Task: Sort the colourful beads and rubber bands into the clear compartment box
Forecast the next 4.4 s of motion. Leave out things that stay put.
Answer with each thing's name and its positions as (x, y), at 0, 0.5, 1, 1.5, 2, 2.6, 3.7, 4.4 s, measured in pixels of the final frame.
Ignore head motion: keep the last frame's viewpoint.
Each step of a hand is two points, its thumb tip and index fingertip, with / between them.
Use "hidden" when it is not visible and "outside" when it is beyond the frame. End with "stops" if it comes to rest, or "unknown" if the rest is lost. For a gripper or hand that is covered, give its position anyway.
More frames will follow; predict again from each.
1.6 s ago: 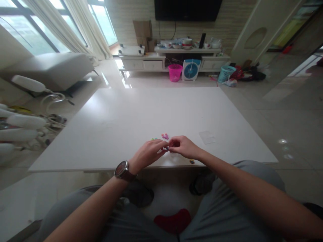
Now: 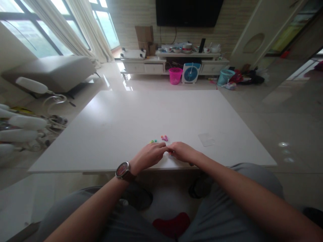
yellow bead: (151, 143) (151, 143) (151, 143) (151, 143) (151, 143) (151, 143) (170, 148) hidden
left hand: (161, 153)/(170, 151) (163, 157)/(166, 158) (163, 158)/(167, 159) (158, 150)/(160, 152) (147, 147)/(151, 145) (149, 146)/(149, 148) (165, 151)/(170, 146) (163, 153)/(169, 151)
right hand: (170, 153)/(167, 154) (173, 152)/(174, 154) (175, 153)/(175, 155) (176, 153)/(176, 155) (174, 154)/(175, 156) (175, 154)/(176, 156) (171, 149)/(170, 149) (175, 153)/(170, 156)

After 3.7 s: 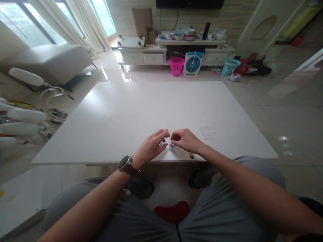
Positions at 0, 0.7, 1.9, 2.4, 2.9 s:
left hand: (166, 144)/(171, 139) (164, 146)/(170, 145) (150, 134)/(151, 135) (155, 137)/(158, 136) (153, 137)/(156, 139)
right hand: (172, 142)/(171, 142) (176, 146)/(171, 149) (178, 150)/(177, 150) (177, 149)/(177, 148) (177, 146)/(178, 145)

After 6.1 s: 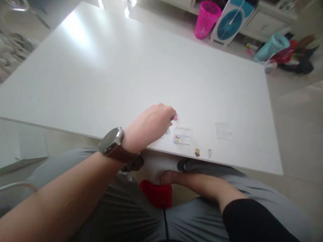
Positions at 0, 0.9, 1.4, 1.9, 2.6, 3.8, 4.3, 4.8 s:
left hand: (172, 123)/(172, 125) (173, 114)/(180, 114) (178, 118)/(187, 116) (187, 126)/(195, 124) (180, 138)/(182, 131) (181, 135)/(179, 131) (181, 134)/(179, 131) (161, 117)/(167, 118)

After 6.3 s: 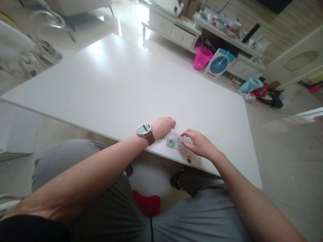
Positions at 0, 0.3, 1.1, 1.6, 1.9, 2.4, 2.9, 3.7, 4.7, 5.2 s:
pink bead: (173, 127) (174, 127) (182, 130) (184, 127) (186, 128) (191, 126) (191, 124) (187, 132) (178, 144) (178, 145)
left hand: (170, 128)/(172, 129) (171, 128)/(171, 130) (182, 132)/(184, 131) (185, 131)/(186, 126) (185, 130)/(187, 125) (188, 129)/(189, 125) (186, 129)/(191, 125) (184, 127)/(188, 123) (172, 140)/(175, 137) (172, 141)/(175, 137)
right hand: (183, 142)/(181, 138) (181, 143)/(180, 138) (184, 135)/(183, 132) (186, 132)/(183, 129) (187, 131)/(185, 130) (191, 128)/(189, 127) (191, 126)/(189, 128) (187, 133)/(186, 134) (182, 145)/(182, 148) (186, 150)/(180, 149)

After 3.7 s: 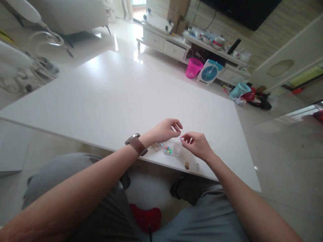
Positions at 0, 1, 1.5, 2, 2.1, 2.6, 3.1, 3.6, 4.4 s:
pink bead: (182, 139) (175, 151) stops
magenta bead: hidden hidden hidden hidden hidden hidden (168, 133) (167, 133) (177, 142)
left hand: (179, 135)/(182, 131) (169, 148)/(171, 144) (168, 149)/(171, 144) (168, 149)/(171, 144) (168, 148)/(171, 144) (167, 149)/(170, 144) (161, 135)/(166, 135) (163, 134)/(164, 137) (178, 142)/(178, 140)
right hand: (182, 140)/(181, 141) (179, 152)/(178, 155) (182, 156)/(177, 156) (181, 157)/(174, 155) (181, 156)/(174, 154) (181, 155)/(176, 155) (181, 155)/(178, 157) (181, 155)/(179, 157) (179, 143)/(177, 143)

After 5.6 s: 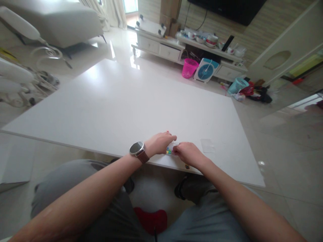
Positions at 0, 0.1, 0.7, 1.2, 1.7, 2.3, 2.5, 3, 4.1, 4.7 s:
light pink bead: hidden hidden hidden hidden hidden (167, 133) (167, 133) (175, 138) (176, 148) (175, 148)
left hand: (169, 150)/(174, 145) (169, 150)/(174, 145) (169, 148)/(173, 145) (169, 148)/(172, 145) (161, 141)/(169, 136) (162, 135)/(162, 138) (164, 136)/(167, 137) (175, 141)/(177, 136) (168, 151)/(171, 145) (169, 151)/(171, 145)
right hand: (178, 152)/(177, 155) (177, 152)/(177, 154) (177, 153)/(176, 153) (179, 154)/(177, 155) (177, 152)/(178, 154) (178, 152)/(179, 154) (178, 149)/(178, 149) (175, 141)/(174, 141) (177, 151)/(177, 152) (175, 151)/(176, 153)

